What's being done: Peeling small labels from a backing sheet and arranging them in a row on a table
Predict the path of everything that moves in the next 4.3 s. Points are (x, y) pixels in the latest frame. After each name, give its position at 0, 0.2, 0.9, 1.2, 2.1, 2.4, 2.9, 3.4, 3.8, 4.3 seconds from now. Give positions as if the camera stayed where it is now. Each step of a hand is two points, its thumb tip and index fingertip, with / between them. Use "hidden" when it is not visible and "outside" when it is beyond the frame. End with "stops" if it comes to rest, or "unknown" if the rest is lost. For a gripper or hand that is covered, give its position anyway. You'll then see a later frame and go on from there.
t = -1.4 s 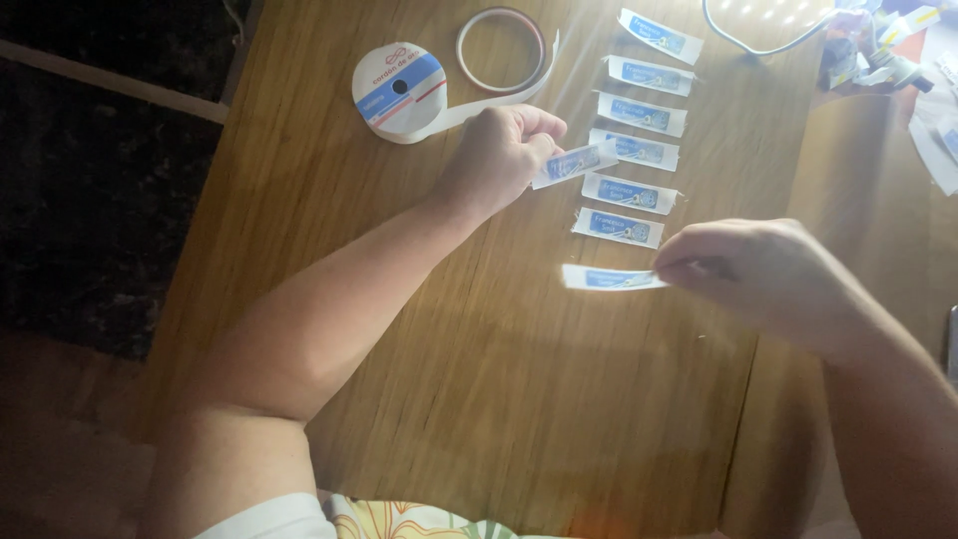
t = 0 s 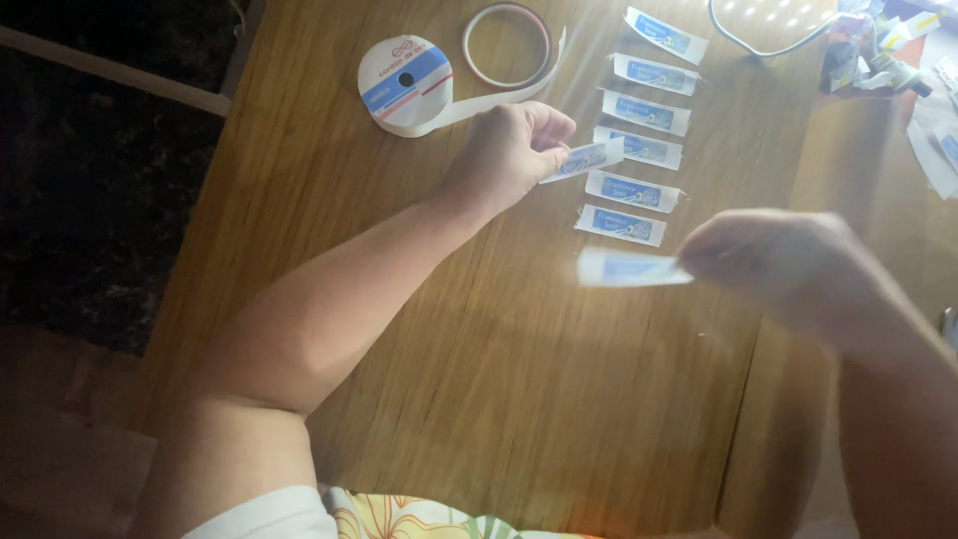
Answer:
white fabric label with blue print: (635, 269) (615, 269) stops
white fabric label with blue print: (582, 159) (584, 160) (630, 191) (624, 220) (600, 309) stops
left hand: (567, 153)/(571, 132) (570, 152)/(574, 132) (608, 184)/(616, 161) (615, 200)/(631, 172) (576, 147)/(615, 111) (594, 167)/(617, 120) (592, 164)/(615, 108) (583, 147)/(611, 99) (583, 148)/(609, 101) (593, 147)/(609, 116)
right hand: (693, 265)/(687, 256) (657, 271)/(652, 266) (705, 198)/(701, 183) (667, 225)/(668, 220) (666, 316)/(670, 313) (649, 359)/(618, 322) (657, 351)/(627, 327) (683, 535)/outside (677, 528)/(753, 526) (848, 468)/(866, 504)

